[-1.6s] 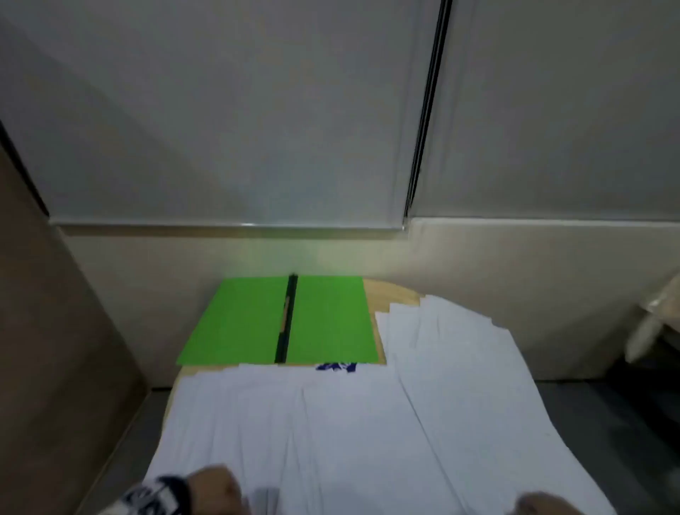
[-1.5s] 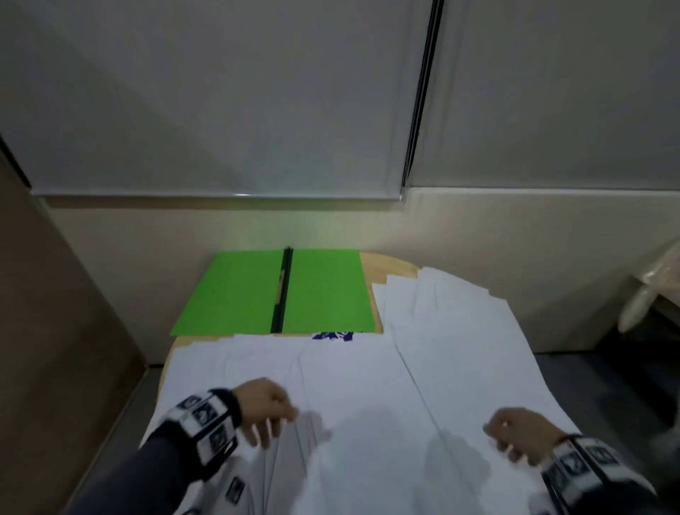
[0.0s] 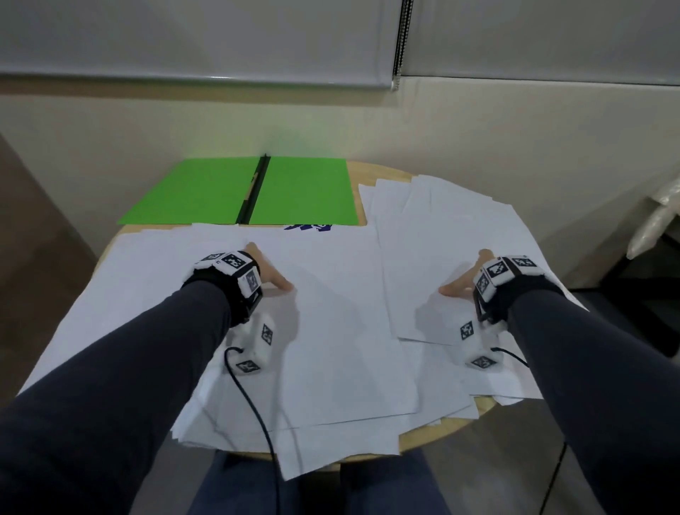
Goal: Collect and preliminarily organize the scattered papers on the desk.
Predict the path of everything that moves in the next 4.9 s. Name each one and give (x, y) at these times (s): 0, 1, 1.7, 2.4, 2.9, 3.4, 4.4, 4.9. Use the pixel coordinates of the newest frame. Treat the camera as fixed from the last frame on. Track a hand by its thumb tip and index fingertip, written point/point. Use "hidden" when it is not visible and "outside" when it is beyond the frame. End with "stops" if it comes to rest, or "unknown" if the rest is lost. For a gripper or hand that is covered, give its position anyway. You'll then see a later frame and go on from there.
stack of white papers: (335, 319) (335, 303) (342, 307) (276, 303) (257, 304) (259, 292) (232, 274) (216, 84)
left hand: (289, 292)/(247, 257) (256, 257)/(239, 258) (271, 263)/(258, 261) (196, 267)/(175, 285) (179, 292)/(178, 266) (193, 261)/(189, 253) (153, 236)/(132, 198) (110, 134)/(82, 92)
right hand: (455, 292)/(481, 270) (429, 282)/(438, 273) (387, 302)/(399, 287) (315, 278)/(332, 270) (303, 289)/(313, 276) (303, 282)/(310, 278) (267, 292)/(276, 275) (259, 183)/(279, 169)

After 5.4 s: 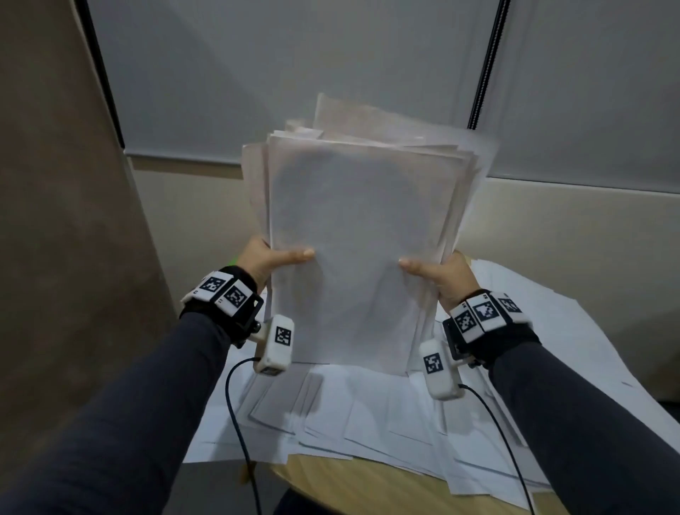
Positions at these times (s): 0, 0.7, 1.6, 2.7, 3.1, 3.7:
stack of white papers: (361, 244) (388, 234) (392, 237) (403, 237) (408, 220) (406, 239)
left hand: (315, 260)/(313, 250) (352, 227)/(336, 214) (326, 206)/(315, 194) (324, 234)/(304, 226) (365, 244)/(352, 220) (373, 240)/(362, 219)
right hand: (401, 264)/(402, 249) (425, 246)/(422, 232) (427, 252)/(420, 242) (443, 249)/(437, 237) (441, 228)/(450, 225) (441, 186)/(511, 140)

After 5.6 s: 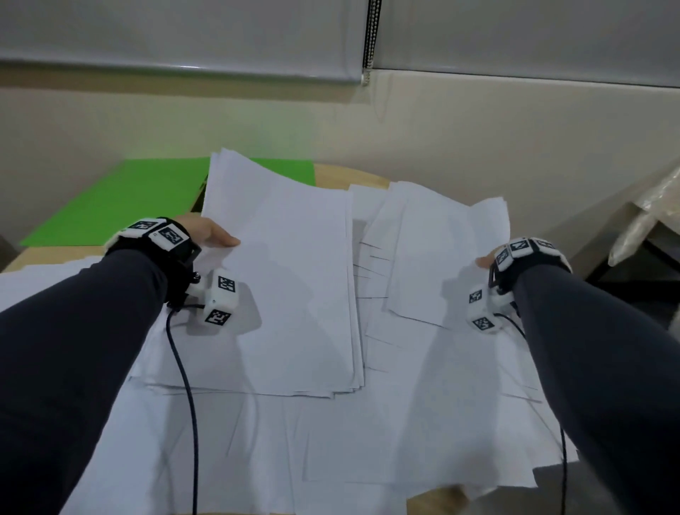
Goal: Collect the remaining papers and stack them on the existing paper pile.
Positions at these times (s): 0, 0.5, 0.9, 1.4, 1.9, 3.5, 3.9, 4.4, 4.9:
stack of white papers: (278, 285) (266, 292) (265, 294) (263, 296) (234, 312) (184, 364) (246, 310) (214, 100) (242, 122)
batch of loose white sheets: hidden hidden hidden (386, 240) (393, 150) (275, 240) hidden hidden hidden
left hand: (241, 249)/(217, 245) (225, 262)/(210, 262) unknown

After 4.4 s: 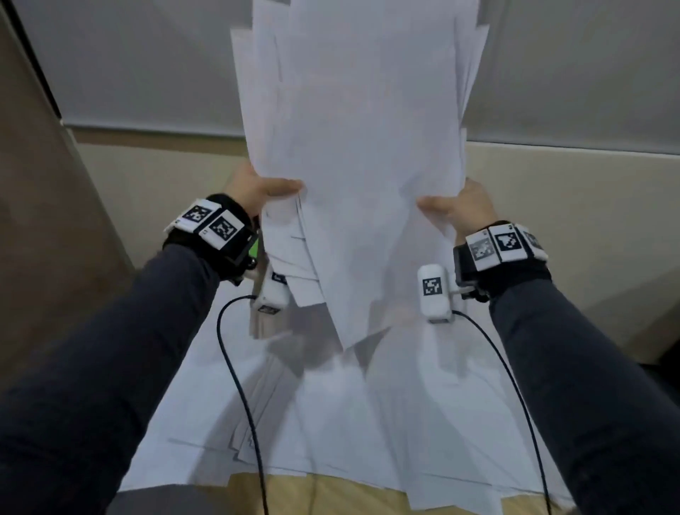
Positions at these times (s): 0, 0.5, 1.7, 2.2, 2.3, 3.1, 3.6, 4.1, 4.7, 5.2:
stack of white papers: (361, 170) (385, 185) (358, 202) (364, 219) (366, 267) (355, 335) (356, 331) (356, 333) (355, 335) (350, 335)
batch of loose white sheets: (527, 426) (527, 426) (527, 426) (527, 426) (527, 426) (504, 364) (505, 358) (509, 370) (504, 359) (494, 305)
left hand: (302, 190)/(298, 170) (310, 188)/(300, 170) (290, 206)/(287, 214) (314, 249)/(312, 250) (320, 274)/(310, 283) (312, 336)/(308, 337) (312, 336)/(306, 337) (314, 337)/(301, 336) (314, 346)/(300, 344) (311, 345)/(294, 339)
right hand: (412, 203)/(419, 189) (420, 195)/(435, 187) (414, 236)/(417, 218) (455, 264)/(467, 267) (467, 310)/(478, 309) (535, 366)/(573, 385) (554, 361)/(588, 383) (550, 363)/(589, 378) (542, 362)/(551, 345) (553, 281)/(541, 259)

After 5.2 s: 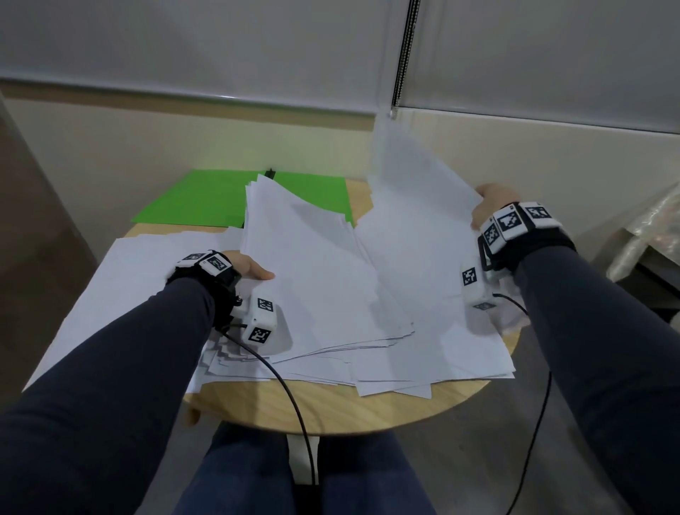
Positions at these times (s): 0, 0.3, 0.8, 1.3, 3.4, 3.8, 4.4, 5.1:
stack of white papers: (310, 276) (314, 279) (307, 282) (319, 205) hidden (270, 284) (283, 279) (290, 293)
batch of loose white sheets: (430, 239) (443, 92) (342, 249) hidden hidden hidden hidden hidden
batch of loose white sheets: hidden (424, 331) (424, 331) (424, 331) (348, 320) (379, 271) (408, 224) (283, 285)
left hand: (274, 284)/(258, 283) (278, 293)/(261, 286) (252, 233)/(243, 270) (275, 253)/(278, 237) unknown
right hand: (479, 219)/(471, 202) (495, 121)/(502, 106) (378, 270)/(383, 268) (356, 239)/(379, 221) (377, 303)/(379, 298) unknown

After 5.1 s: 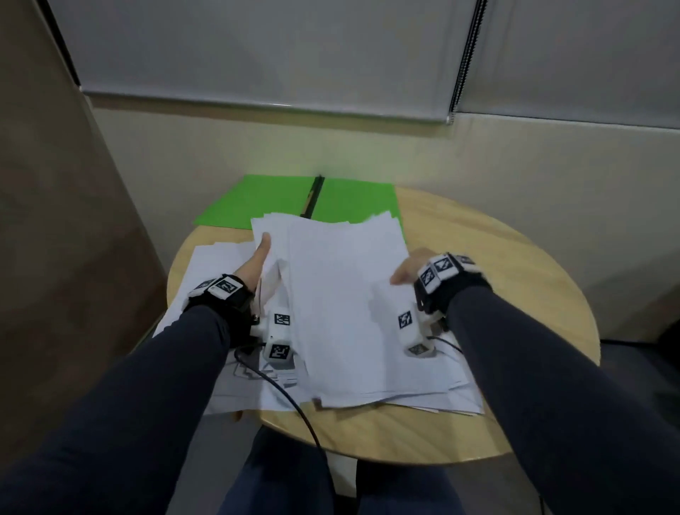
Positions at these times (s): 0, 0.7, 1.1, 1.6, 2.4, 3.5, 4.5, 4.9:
stack of white papers: (340, 303) (349, 208) (368, 165) (321, 150) (298, 278) (321, 285) (343, 268) (342, 267)
batch of loose white sheets: (207, 271) (207, 271) (207, 271) (207, 271) (207, 271) (207, 271) (213, 271) (233, 271)
left hand: (270, 231)/(273, 265) (303, 219)/(298, 198) (313, 184)/(308, 173) (270, 197)/(271, 192) (255, 295)/(246, 289) (280, 295)/(277, 286) (224, 265)/(226, 241) (258, 275)/(253, 278)
right hand: (389, 275)/(397, 272) (388, 215)/(396, 204) (411, 190)/(425, 184) (422, 200)/(425, 224) (384, 305)/(391, 299) (364, 300)/(374, 308) (387, 288)/(385, 284) (375, 282)/(383, 279)

